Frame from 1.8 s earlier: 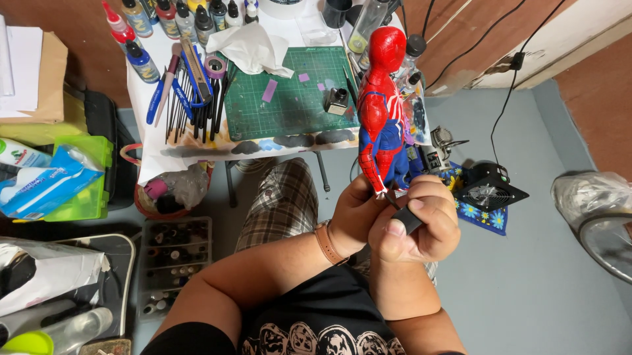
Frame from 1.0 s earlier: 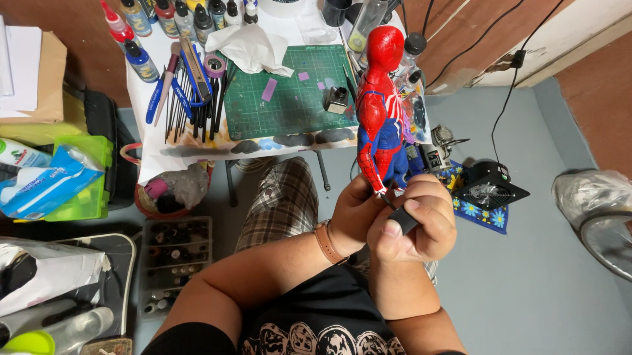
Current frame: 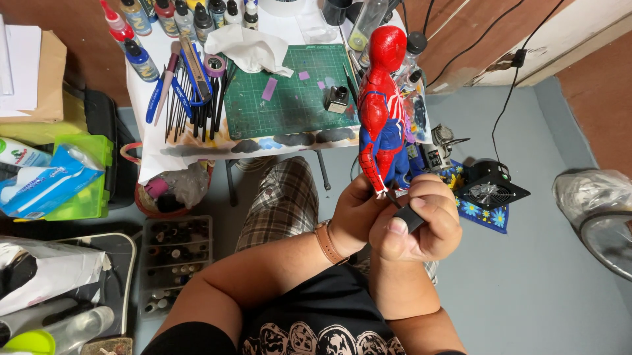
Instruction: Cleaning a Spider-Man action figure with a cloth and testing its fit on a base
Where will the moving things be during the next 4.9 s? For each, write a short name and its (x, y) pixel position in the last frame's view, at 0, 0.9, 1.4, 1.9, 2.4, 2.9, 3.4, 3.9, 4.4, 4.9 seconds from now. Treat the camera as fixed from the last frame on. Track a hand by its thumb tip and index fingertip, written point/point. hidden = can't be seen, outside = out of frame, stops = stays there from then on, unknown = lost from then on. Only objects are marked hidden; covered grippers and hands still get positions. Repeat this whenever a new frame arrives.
black bottle cap with applicator brush: (409, 218) (411, 216) (411, 223) (405, 221) (401, 217) (401, 216) (402, 216) (405, 218) (454, 228) (484, 217)
left hand: (390, 191)/(391, 184) (391, 188)/(390, 179) (389, 189)/(390, 181) (388, 190)/(389, 178) (390, 188)/(390, 178) (389, 189)/(390, 180) (386, 188)/(388, 179) (386, 189)/(389, 179) (378, 176)/(381, 177) (359, 174)/(356, 177)
right hand: (391, 227)/(412, 207) (396, 226)/(415, 205) (394, 234)/(414, 212) (388, 232)/(410, 211) (383, 226)/(406, 207) (382, 226)/(405, 205) (385, 228)/(407, 207) (388, 229)/(409, 209) (452, 241)/(459, 221) (482, 224)/(489, 209)

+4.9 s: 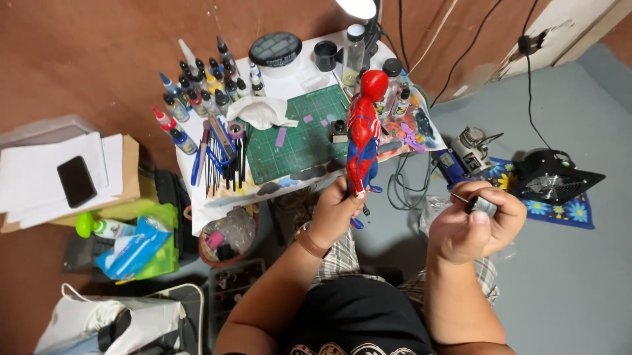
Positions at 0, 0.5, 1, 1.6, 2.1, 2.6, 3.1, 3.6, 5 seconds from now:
Spider-Man action figure: (362, 141) (363, 139) (390, 150) (420, 171) (422, 175) stops
black bottle cap with applicator brush: (481, 207) (477, 205) (449, 223) (458, 226) (452, 233) (443, 235) (437, 233) stops
left hand: (364, 192)/(362, 195) (363, 189)/(362, 191) (381, 200)/(377, 195) (393, 222)/(387, 221) (390, 224)/(375, 226) stops
right hand: (479, 214)/(485, 198) (473, 210)/(483, 198) (438, 232)/(449, 210) (449, 239)/(452, 214) (439, 245)/(447, 221) (428, 246)/(439, 221) (422, 243)/(435, 220) stops

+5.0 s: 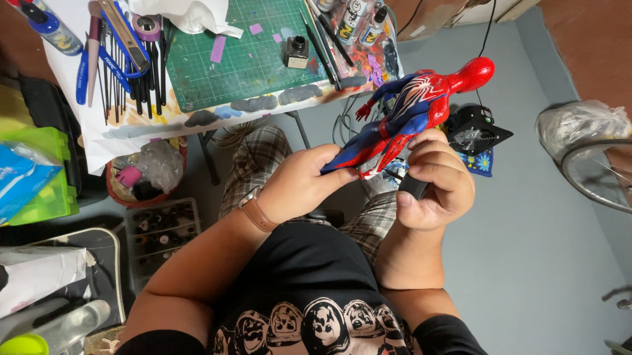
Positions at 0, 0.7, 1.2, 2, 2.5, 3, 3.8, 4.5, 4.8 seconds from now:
Spider-Man action figure: (397, 122) (387, 119) (384, 118) (379, 120) (381, 123) stops
black bottle cap with applicator brush: (413, 185) (426, 189) (444, 190) (466, 188) (464, 187) (428, 194) (422, 191) stops
left hand: (353, 171)/(337, 178) (358, 172)/(351, 170) (349, 168)/(341, 162) (343, 161)/(326, 144) (345, 164)/(329, 150) stops
right hand: (396, 194)/(411, 170) (413, 201)/(420, 174) (432, 202)/(437, 175) (457, 203)/(465, 177) (454, 199)/(462, 175) (410, 199)/(425, 179) (403, 195)/(418, 177) stops

